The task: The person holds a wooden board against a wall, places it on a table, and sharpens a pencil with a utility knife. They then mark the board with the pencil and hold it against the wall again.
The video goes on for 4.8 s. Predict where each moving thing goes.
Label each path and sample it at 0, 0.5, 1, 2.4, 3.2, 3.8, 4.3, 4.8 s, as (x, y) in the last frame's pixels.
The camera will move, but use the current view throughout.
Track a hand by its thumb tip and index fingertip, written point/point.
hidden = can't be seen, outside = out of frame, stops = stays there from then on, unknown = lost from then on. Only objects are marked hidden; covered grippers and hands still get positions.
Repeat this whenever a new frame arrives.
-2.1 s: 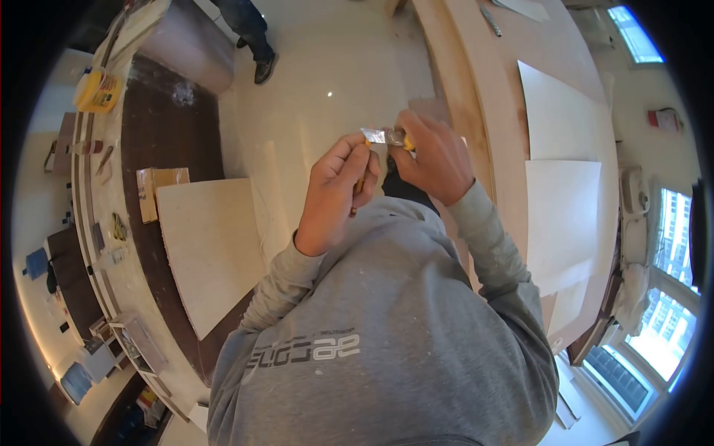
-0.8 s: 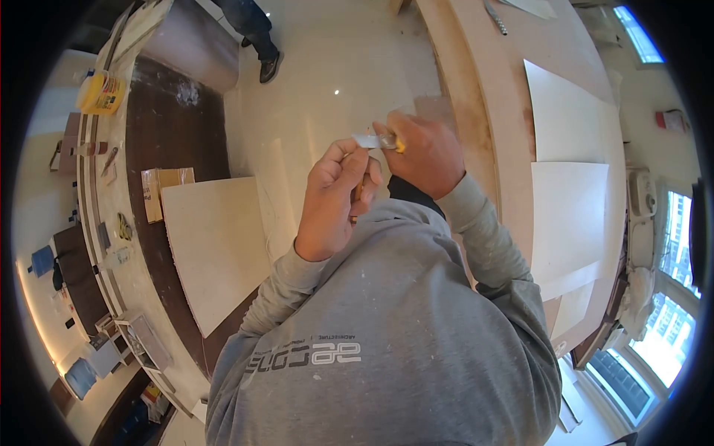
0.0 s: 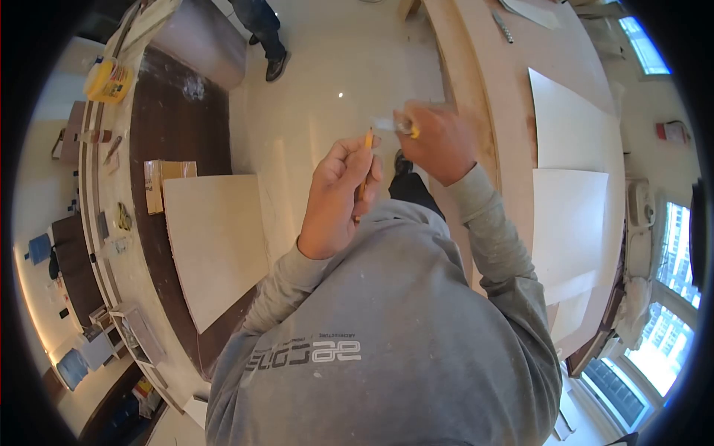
yellow utility knife: (412, 129) (418, 118) (401, 148) (401, 147) (401, 148) (432, 106) (397, 143) (402, 137)
left hand: (362, 145)/(377, 147) (365, 155)/(379, 159) (368, 149)/(384, 154) (371, 145)/(391, 152) (370, 148)/(383, 157) (361, 151)/(380, 149) (357, 146)/(373, 156) (359, 141)/(377, 150)
right hand: (396, 122)/(411, 124) (413, 118)/(420, 116) (384, 140)/(397, 137) (391, 140)/(401, 137) (386, 143)/(399, 137) (423, 103)/(431, 103) (384, 137)/(395, 133) (391, 132)/(401, 128)

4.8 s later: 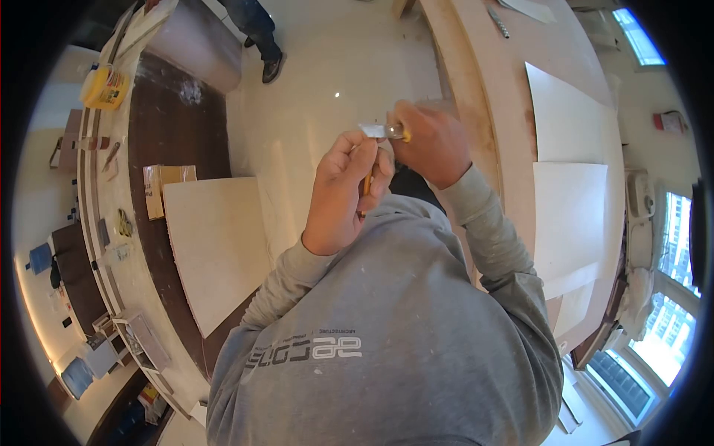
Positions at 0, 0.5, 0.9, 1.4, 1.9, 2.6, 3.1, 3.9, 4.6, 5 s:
yellow utility knife: (405, 134) (405, 125) (402, 138) (417, 122) (397, 141) (400, 137) (399, 142) (396, 132) (398, 142) (408, 141)
right hand: (394, 129)/(404, 125) (398, 120)/(407, 119) (389, 132)/(401, 127) (403, 120)/(412, 116) (383, 136)/(397, 129) (388, 130)/(400, 126) (384, 139)/(396, 130) (381, 130)/(394, 123) (383, 139)/(395, 133) (395, 138)/(405, 132)

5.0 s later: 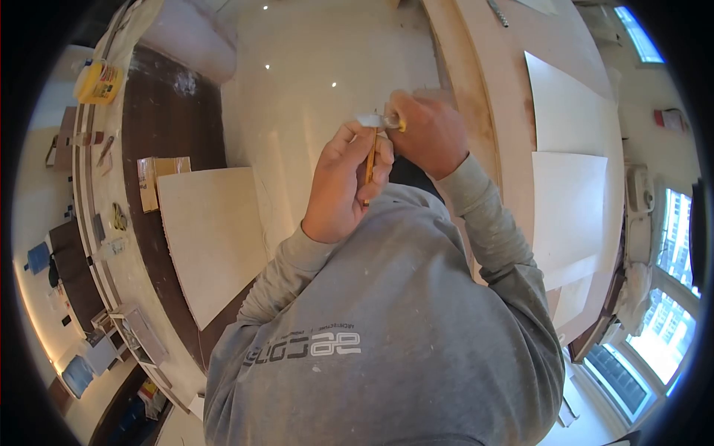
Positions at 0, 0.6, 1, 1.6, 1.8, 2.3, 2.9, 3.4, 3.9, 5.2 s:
yellow pencil: (370, 159) (376, 162) (371, 159) (369, 169) (369, 163) (374, 173) (377, 175) (373, 159) (369, 172) (377, 171)
yellow utility knife: (402, 125) (419, 119) (429, 126) (408, 136) (425, 119) (410, 138) (411, 138) (428, 120) (403, 137) (409, 135)
left hand: (363, 126)/(380, 134) (372, 132)/(385, 133) (369, 133)/(384, 125) (370, 139)/(385, 143) (369, 138)/(382, 138) (378, 138)/(388, 138) (382, 139)/(389, 139) (376, 139)/(384, 133) (372, 142)/(383, 135) (382, 138)/(390, 132)
right hand: (388, 121)/(399, 115) (401, 117)/(415, 113) (412, 127)/(416, 125) (395, 140)/(398, 129) (415, 119)/(417, 115) (396, 142)/(399, 135) (396, 142)/(402, 135) (412, 123)/(416, 120) (390, 139)/(396, 132) (394, 138)/(402, 132)

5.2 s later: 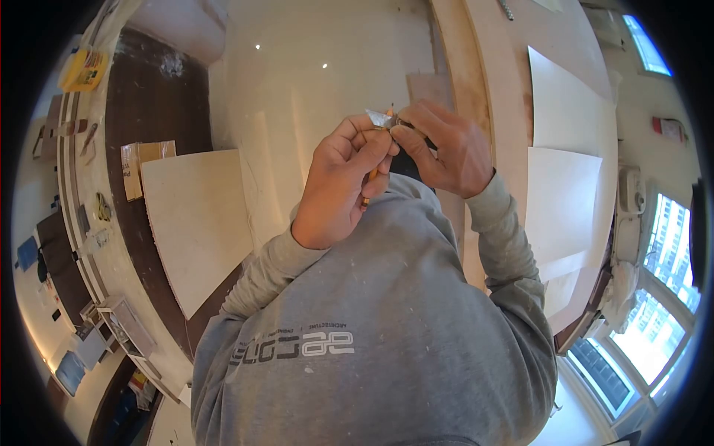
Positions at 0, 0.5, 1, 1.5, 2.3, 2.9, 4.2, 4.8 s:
yellow utility knife: (412, 129) (425, 118) (435, 106) (409, 133) (430, 111) (430, 108) (409, 129) (414, 125)
left hand: (383, 132)/(391, 125) (381, 137)/(384, 132) (382, 140)/(384, 131) (386, 141)/(387, 131) (383, 145)/(380, 134) (384, 145)/(380, 131) (389, 151)/(378, 132) (390, 143)/(385, 126)
right hand: (396, 132)/(404, 125) (409, 122)/(414, 118) (419, 101)/(425, 102) (397, 134)/(404, 129) (414, 106)/(418, 105) (413, 104)/(419, 102) (401, 128)/(407, 124) (401, 129)/(406, 124)

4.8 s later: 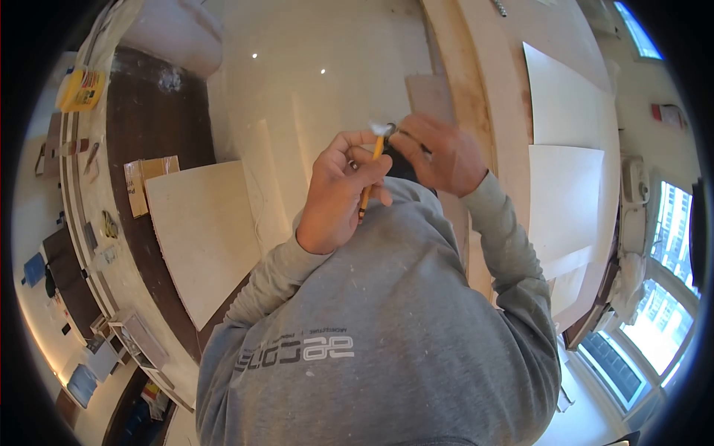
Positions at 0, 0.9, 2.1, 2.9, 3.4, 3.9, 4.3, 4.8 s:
yellow pencil: (370, 173) (369, 171) (373, 177) (376, 184) (382, 184) (384, 183) (391, 185) (395, 185)
yellow utility knife: (409, 137) (410, 136) (418, 146) (412, 158) (414, 155) (417, 151) (424, 157) (439, 147)
left hand: (386, 159)/(381, 140) (386, 162)/(383, 133) (392, 174)/(382, 139) (384, 153)/(392, 137) (390, 156)/(400, 138) (391, 159)/(403, 141) (397, 159)/(405, 140) (404, 165)/(410, 148)
right hand: (397, 143)/(402, 137) (399, 143)/(405, 136) (404, 151)/(409, 147) (400, 162)/(407, 155) (400, 160)/(397, 143) (408, 150)/(408, 140) (411, 159)/(413, 153) (429, 152)/(432, 148)

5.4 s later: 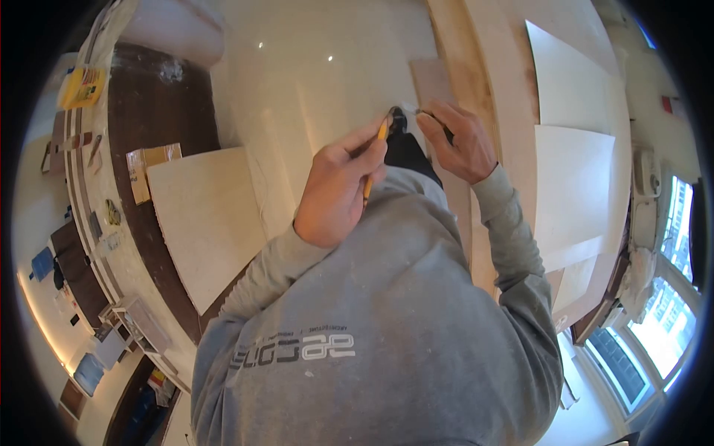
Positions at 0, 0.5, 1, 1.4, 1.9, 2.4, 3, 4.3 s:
yellow pencil: (375, 159) (366, 171) (362, 170) (358, 166) (357, 160) (358, 157) (360, 156) (501, 67)
yellow utility knife: (434, 119) (402, 144) (399, 143) (405, 130) (395, 136) (403, 127) (397, 127) (538, 204)
left hand: (384, 141)/(390, 124) (375, 150)/(385, 129) (371, 149)/(384, 129) (365, 147)/(374, 130) (367, 148)/(376, 128) (363, 144)/(372, 127) (366, 146)/(372, 126) (504, 38)/(500, 45)
right hand: (420, 121)/(422, 117) (388, 148)/(389, 137) (383, 147)/(384, 137) (393, 137)/(397, 133) (381, 140)/(383, 132) (390, 128)/(398, 125) (388, 125)/(392, 120) (533, 202)/(541, 200)

